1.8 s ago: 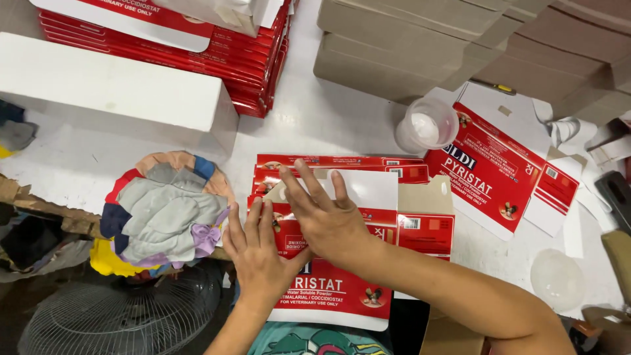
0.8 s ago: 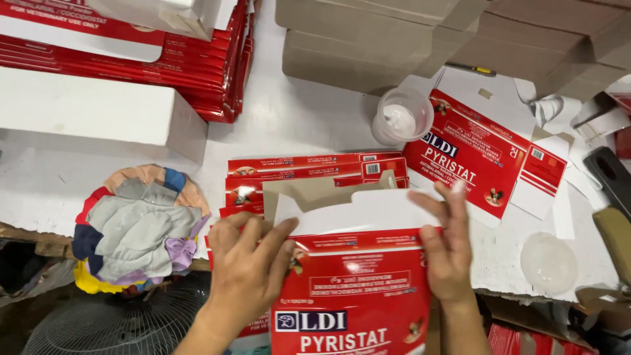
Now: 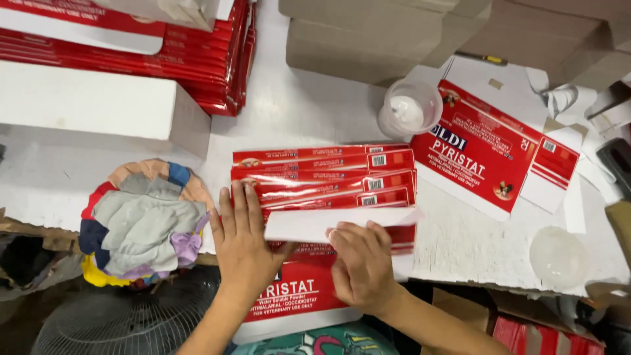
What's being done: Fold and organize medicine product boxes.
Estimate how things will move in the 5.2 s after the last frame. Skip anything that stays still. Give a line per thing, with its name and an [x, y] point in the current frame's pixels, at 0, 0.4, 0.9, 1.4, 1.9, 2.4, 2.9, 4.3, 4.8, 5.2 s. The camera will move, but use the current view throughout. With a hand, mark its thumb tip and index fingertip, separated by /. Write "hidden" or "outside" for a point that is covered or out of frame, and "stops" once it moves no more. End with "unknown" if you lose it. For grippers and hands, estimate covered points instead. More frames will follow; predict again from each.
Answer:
red Pyristat carton: [320, 271] [323, 265] [308, 266] [310, 261] stops
red Pyristat carton: [485, 146] [485, 146] [485, 146] [485, 146] [485, 146] [485, 146] [485, 146] [485, 146] [479, 147] [415, 181]
left hand: [300, 241]/[245, 187] [302, 255]/[230, 205] [288, 225]/[248, 205] [321, 226]/[281, 176] [335, 235]/[312, 187] [337, 236]/[311, 187] [328, 231]/[311, 187] [340, 238]/[323, 192] [332, 236]/[336, 207] [326, 241]/[330, 215]
right hand: [338, 254]/[333, 230] [446, 220]/[469, 183] [384, 210]/[405, 175] [377, 203]/[422, 161] [379, 197]/[427, 158] [393, 194]/[427, 157] [299, 227]/[278, 192] [481, 146]/[537, 121] [523, 162]/[606, 153] unknown

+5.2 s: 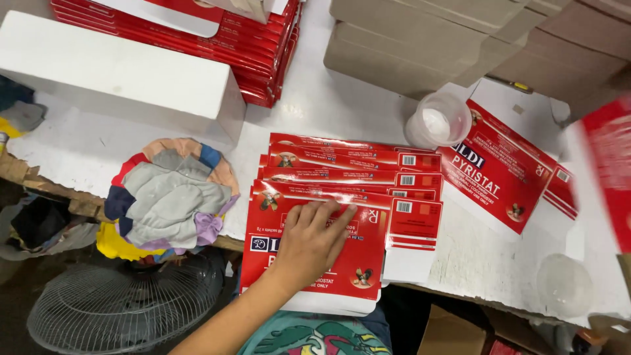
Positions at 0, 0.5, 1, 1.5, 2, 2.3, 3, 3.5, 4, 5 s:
red Pyristat carton: [431, 190] [307, 237] [365, 278] [317, 270] [344, 238] [338, 241] [337, 241] [340, 242] [336, 241] [322, 239]
left hand: [344, 235]/[352, 209] [219, 223]/[241, 214] [281, 210]/[296, 212] [223, 213]/[238, 198] [315, 240]/[271, 183] [321, 241]/[274, 183] [319, 240]/[274, 183] [318, 240]/[269, 186] [318, 237]/[269, 186] [292, 226]/[258, 201]

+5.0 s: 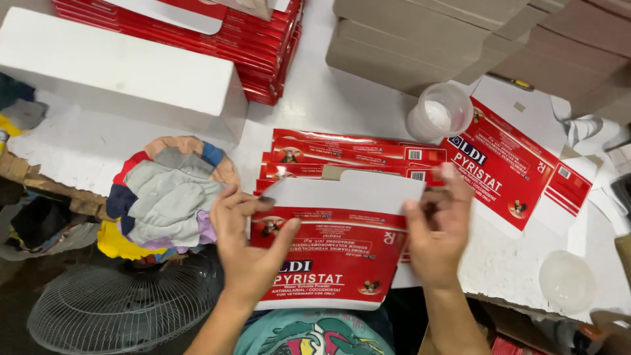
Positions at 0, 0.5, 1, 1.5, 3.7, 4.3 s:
red Pyristat carton: [330, 242] [367, 275] [342, 248] [357, 258] [339, 245] hidden
red Pyristat carton: [505, 160] [505, 160] [505, 160] [505, 160] hidden [349, 272]
left hand: [300, 229]/[266, 202] [318, 228]/[320, 215] [335, 227]/[291, 175] [342, 244]/[282, 182] [347, 233]/[351, 203] [258, 209]/[267, 204]
right hand: [407, 207]/[442, 167] [453, 236]/[483, 204] [350, 199]/[366, 164] [488, 232]/[524, 202] unknown

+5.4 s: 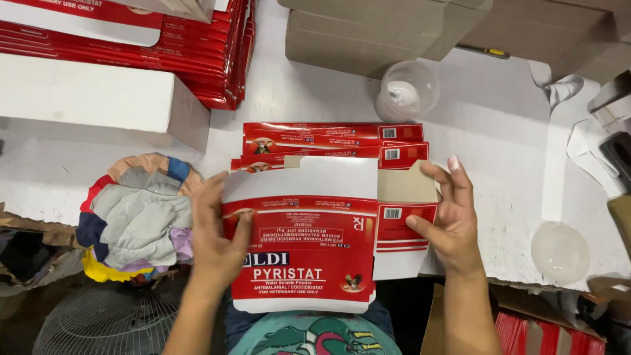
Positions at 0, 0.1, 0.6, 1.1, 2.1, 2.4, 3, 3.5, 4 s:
red Pyristat carton: [315, 237] [324, 241] [327, 243] [325, 240] [326, 240] [323, 236] [313, 248] [315, 241] [324, 235]
left hand: [252, 216]/[228, 179] [271, 223]/[240, 184] [307, 245]/[255, 190] [309, 244]/[255, 190] [304, 239]/[244, 196] [302, 240]/[244, 196] [269, 221]/[237, 209] [273, 213]/[249, 193] [269, 210]/[248, 187]
right hand: [409, 218]/[442, 162] [413, 217]/[451, 160] [390, 134]/[414, 101] [426, 134]/[435, 94] [306, 218]/[276, 191] [285, 207]/[264, 177] [400, 198]/[450, 167] [392, 202]/[392, 145] [222, 223]/[178, 206]

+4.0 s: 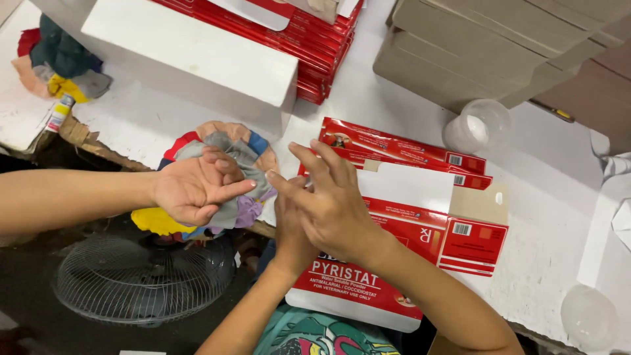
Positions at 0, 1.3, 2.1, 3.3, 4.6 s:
red Pyristat carton: [380, 242] [375, 243] [371, 271] [359, 249] [362, 257]
left hand: [331, 206]/[320, 179] [334, 219]/[323, 195] [312, 224]/[316, 214] [359, 238]/[319, 182] [346, 220]/[322, 189]
right hand: [301, 203]/[272, 177] [446, 209]/[494, 173] [448, 226]/[456, 196] [466, 214]/[517, 195] [440, 223]/[475, 198]

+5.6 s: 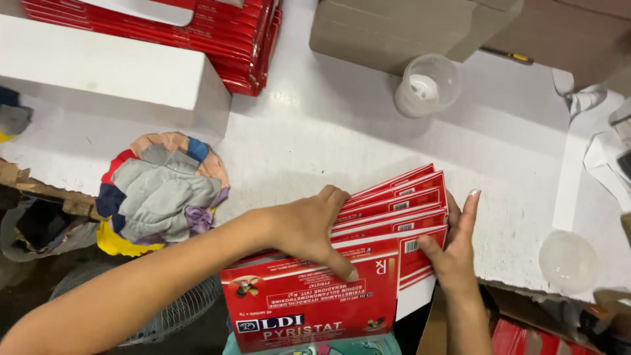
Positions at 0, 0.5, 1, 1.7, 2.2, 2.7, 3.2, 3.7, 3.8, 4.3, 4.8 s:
stack of folded red cartons: [340, 251] [347, 268] [359, 221] [293, 283] [262, 293] [303, 289] hidden [278, 236] [278, 231] [287, 222] [284, 221]
multicolored round cloth rag: [163, 192] [163, 192] [163, 192] [163, 192] [163, 192] [163, 192] [163, 192] [163, 192] [146, 197] [144, 186] [164, 197]
left hand: [348, 283]/[337, 200] [345, 264]/[358, 212] [335, 206]/[395, 101] [289, 216]/[266, 145] [264, 248]/[195, 126] [252, 256]/[192, 149] [282, 218]/[285, 176] [173, 172]/[160, 137] [197, 187]/[176, 162] [147, 161]/[140, 149] [175, 184]/[158, 165]
right hand: [420, 234]/[477, 192] [436, 259]/[492, 186] [450, 253]/[566, 185] [419, 239]/[462, 159] [436, 268]/[565, 166] [458, 257]/[597, 188] [381, 245]/[431, 154] [386, 241]/[416, 150] [389, 240]/[418, 150] [396, 237]/[424, 149] [400, 247]/[418, 153]

